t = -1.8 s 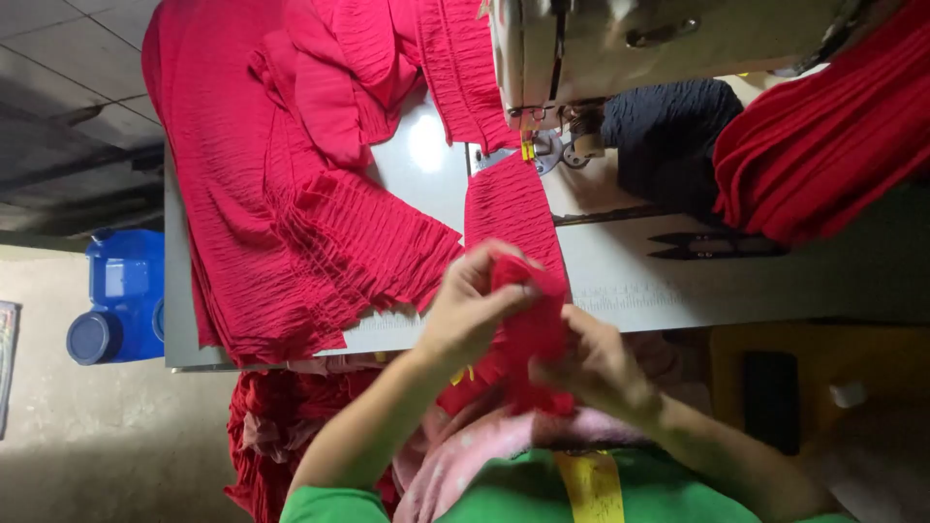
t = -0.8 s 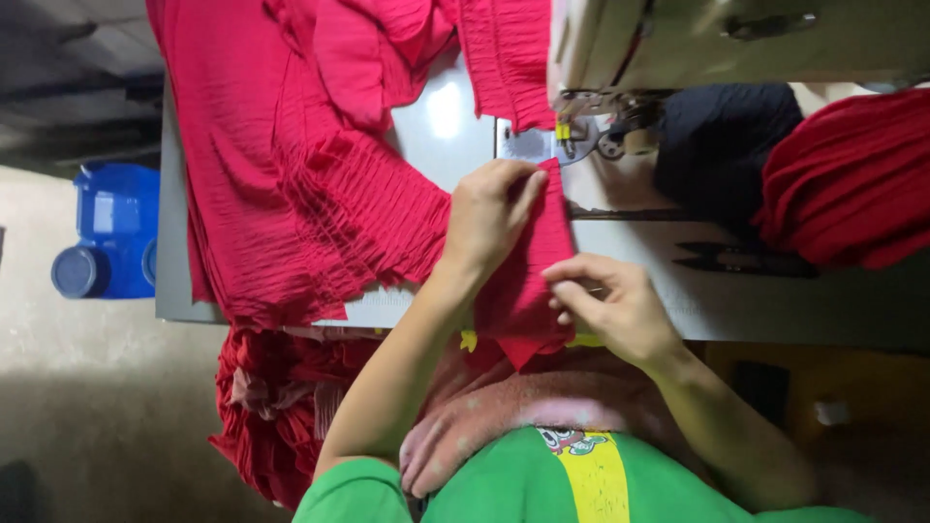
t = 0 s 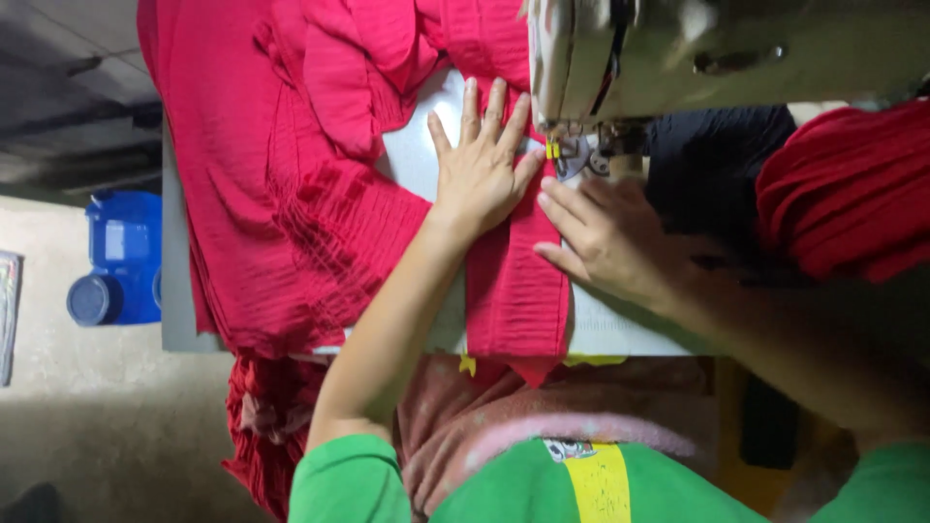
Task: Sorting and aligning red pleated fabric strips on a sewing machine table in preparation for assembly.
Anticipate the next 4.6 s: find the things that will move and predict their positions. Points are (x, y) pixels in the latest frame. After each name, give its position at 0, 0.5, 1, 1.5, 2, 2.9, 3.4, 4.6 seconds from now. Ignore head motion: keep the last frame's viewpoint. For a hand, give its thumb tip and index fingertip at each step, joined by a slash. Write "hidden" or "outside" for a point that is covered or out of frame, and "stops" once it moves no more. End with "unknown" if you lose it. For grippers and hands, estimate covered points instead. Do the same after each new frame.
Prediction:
wide red pleated fabric strip: (485, 308) (482, 302) (496, 279) (508, 337) (490, 335) (500, 332) (486, 292) (481, 299)
narrow red pleated fabric strip: (538, 302) (533, 299) (544, 293) (545, 309) (534, 314) (545, 309) (539, 294) (530, 282)
left hand: (544, 150)/(526, 95) (535, 116)/(520, 75) (545, 312)/(544, 311) (535, 237)/(507, 235) (538, 200)/(541, 180) (529, 217)/(535, 196) (519, 189)/(539, 135) (530, 211)/(541, 185)
right hand: (536, 245)/(544, 194) (535, 226)/(542, 178) (557, 334)/(562, 306) (546, 331)/(567, 336) (546, 301)/(564, 302) (561, 296)/(554, 283) (553, 268)/(549, 227) (549, 290)/(550, 236)

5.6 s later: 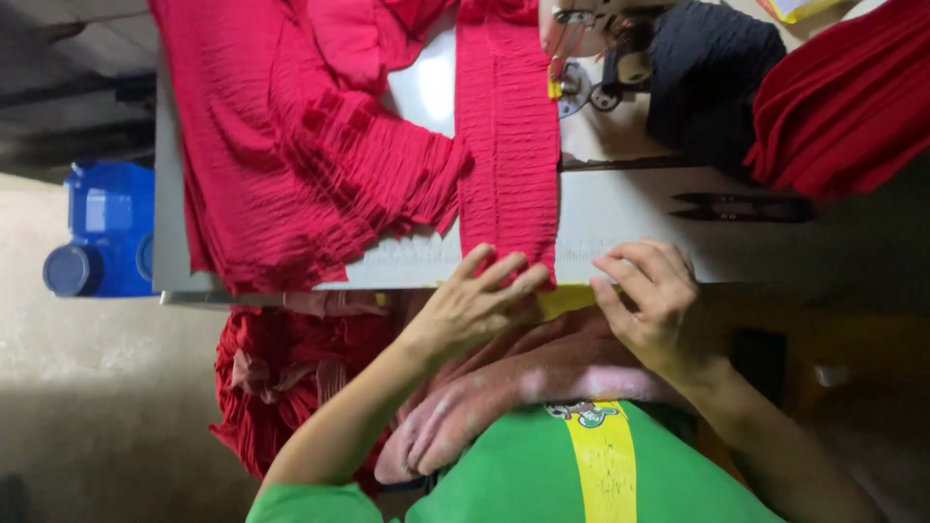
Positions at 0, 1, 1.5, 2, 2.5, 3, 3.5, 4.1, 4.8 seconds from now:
wide red pleated fabric strip: (478, 196) (490, 201) (493, 197) (495, 207) (495, 207) (495, 206) (494, 200) (491, 90) (492, 2)
narrow red pleated fabric strip: (526, 196) (523, 208) (530, 204) (544, 206) (544, 205) (544, 204) (542, 202) (537, 98) (522, 15)
left hand: (518, 308)/(527, 308) (488, 181)/(487, 161) (479, 179)/(483, 172) (562, 358)/(560, 349) (550, 362)/(559, 356) (557, 375)/(565, 375) (542, 404)/(543, 387) (535, 193)/(532, 184) (527, 97)/(520, 83)
right hand: (590, 281)/(594, 263) (502, 338)/(501, 290) (549, 288)/(589, 267) (557, 323)/(580, 271) (557, 370)/(556, 324) (576, 379)/(583, 292) (579, 375)/(579, 375) (556, 237)/(558, 215) (553, 136)/(550, 97)

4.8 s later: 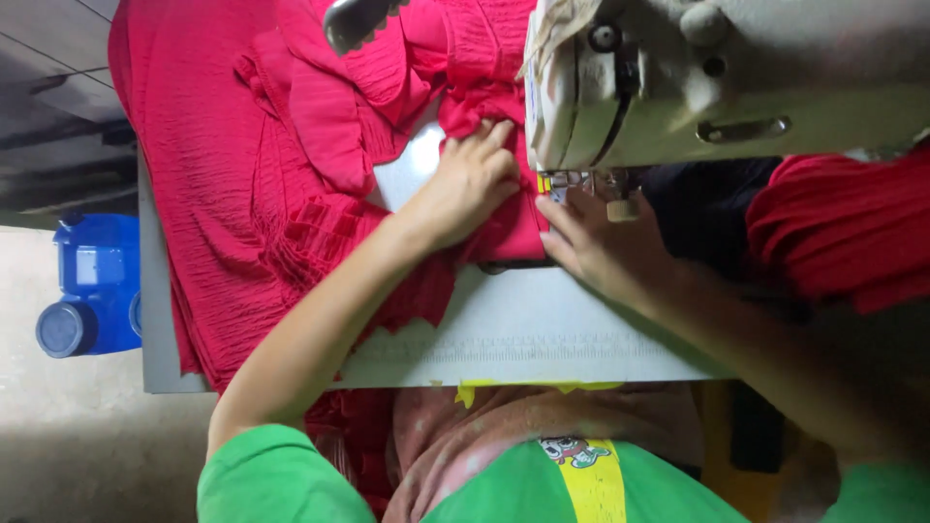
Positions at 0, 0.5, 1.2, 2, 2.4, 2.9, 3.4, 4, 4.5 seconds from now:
wide red pleated fabric strip: (477, 123) (468, 177) (476, 189) (472, 130) (478, 82) (468, 110) stops
narrow red pleated fabric strip: (509, 131) (516, 184) (525, 200) (508, 128) (504, 85) (500, 116) stops
wide red pleated fabric strip: hidden hidden hidden hidden hidden (208, 227) (216, 276) (517, 375) (516, 339)
left hand: (517, 189)/(510, 175) (533, 354)/(535, 337) (503, 254)/(508, 250) (526, 207)/(529, 157) (504, 141)/(514, 95) (363, 263)/(363, 261) (291, 377)/(303, 386) (546, 400)/(550, 378) (520, 217)/(518, 205)
right hand: (545, 236)/(541, 199) (553, 353)/(540, 330) (549, 374)/(547, 354) (549, 275)/(536, 260) (558, 227)/(541, 203) (558, 323)/(549, 307) (409, 363)/(373, 349) (566, 468)/(575, 461) (526, 272)/(525, 233)

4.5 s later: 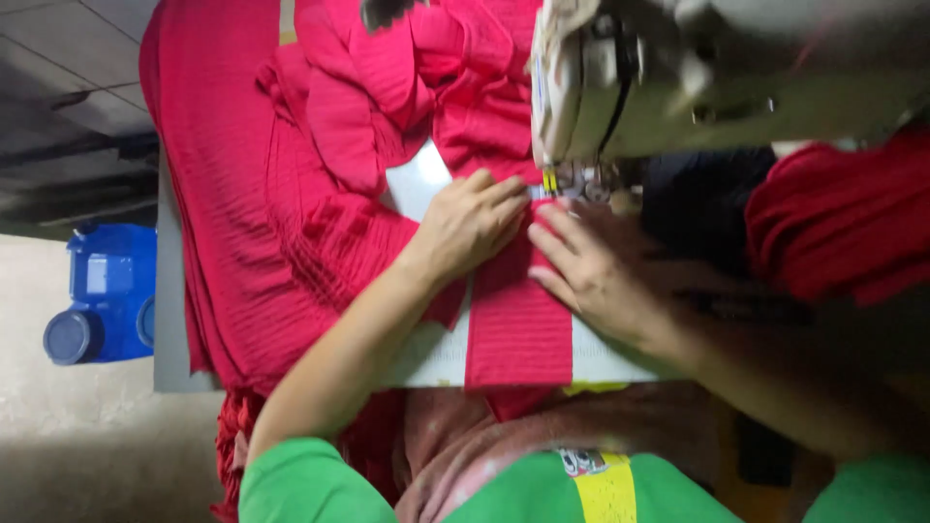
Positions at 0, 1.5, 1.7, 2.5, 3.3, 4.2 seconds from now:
wide red pleated fabric strip: (475, 116) (475, 116) (475, 116) (475, 116) (475, 116) (464, 89)
narrow red pleated fabric strip: (507, 121) (507, 121) (507, 121) (507, 121) (507, 121) (499, 92)
wide red pleated fabric strip: (520, 337) (524, 339) (527, 349) (489, 356) (480, 349) (475, 330)
narrow red pleated fabric strip: hidden hidden hidden (543, 349) (534, 341) (526, 331)
left hand: (523, 217)/(521, 206) (547, 309)/(553, 280) (585, 359)/(590, 342) (547, 256)/(540, 233) (543, 197)/(530, 196) (508, 164)/(500, 136)
right hand: (530, 270)/(528, 233) outside outside (527, 440)/(541, 427) (544, 430)/(570, 441) (546, 284)/(550, 238)

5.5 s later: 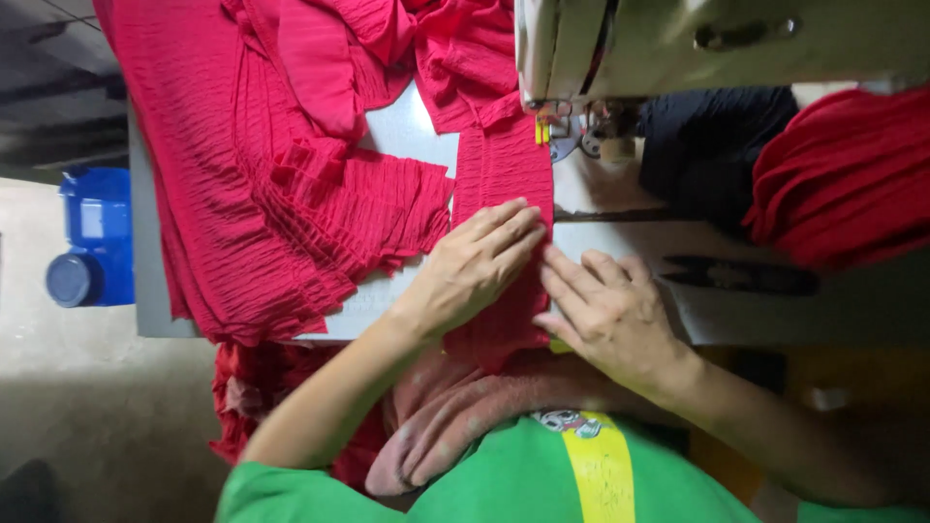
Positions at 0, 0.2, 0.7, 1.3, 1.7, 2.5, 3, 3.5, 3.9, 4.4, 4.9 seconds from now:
wide red pleated fabric strip: (477, 283) (466, 279) (454, 232) (478, 182) (461, 197) (444, 228) (450, 229) (455, 231) (455, 241) (452, 248) (458, 190)
narrow red pleated fabric strip: (520, 288) (512, 281) (508, 230) (523, 182) (509, 214) (496, 226) (506, 226) (506, 230) (512, 237) (509, 243) (511, 194)
left hand: (530, 256)/(537, 239) (514, 213)/(529, 172) (470, 99)/(481, 111) (529, 270)/(516, 274) (509, 152)/(519, 100) (479, 384)/(479, 378) (488, 386)/(490, 387) (492, 395)/(491, 396) (520, 436)/(526, 433) (494, 445)/(500, 429) (507, 358)/(510, 338)
right hand: (539, 316)/(542, 268) (532, 297)/(537, 247) (531, 247)/(534, 207) (533, 315)/(537, 254) (527, 264)/(532, 202) (503, 421)/(515, 392) (526, 372)/(524, 369) (519, 393)/(520, 396) (530, 426)/(528, 423) (533, 421)/(517, 412) (524, 314)/(525, 265)

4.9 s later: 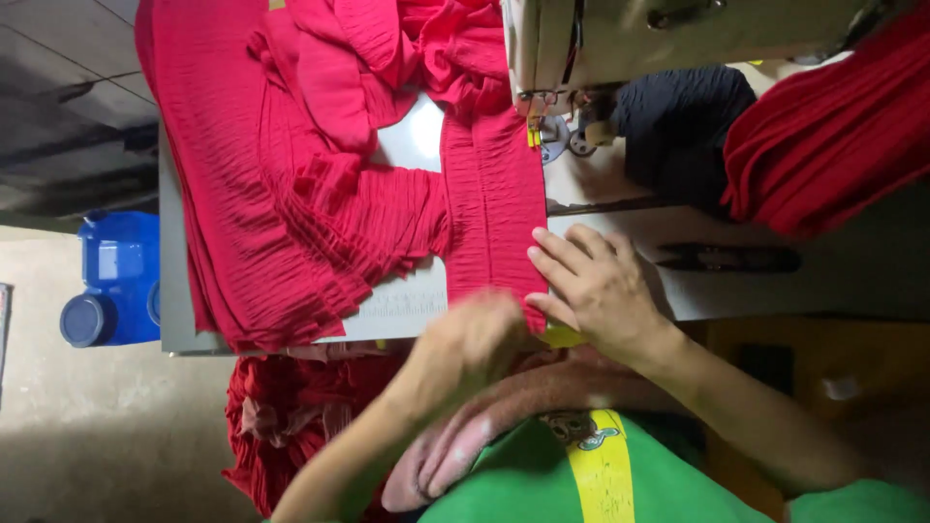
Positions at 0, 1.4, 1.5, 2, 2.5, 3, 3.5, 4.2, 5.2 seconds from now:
wide red pleated fabric strip: (465, 189) (463, 126) (463, 125) (472, 77) (440, 87) (423, 72) stops
narrow red pleated fabric strip: (513, 192) (504, 129) (504, 126) (507, 90) (461, 86) (442, 76) stops
wide red pleated fabric strip: hidden hidden hidden hidden hidden (240, 215) (511, 339) (511, 280) (508, 281)
left hand: (521, 335)/(522, 316) (528, 202)/(530, 182) (525, 197)/(528, 176) (499, 77)/(515, 47) (268, 119)/(255, 118) (341, 303)/(324, 299) (537, 337)/(537, 330) (515, 178)/(529, 170) (528, 167)/(528, 164)
right hand: (533, 296)/(531, 250) (531, 256)/(524, 247) (533, 252)/(526, 242) (534, 174)/(527, 164) (538, 269)/(527, 252) (394, 304)/(370, 287) (549, 408)/(568, 414) (529, 240)/(536, 199) (519, 240)/(528, 172)

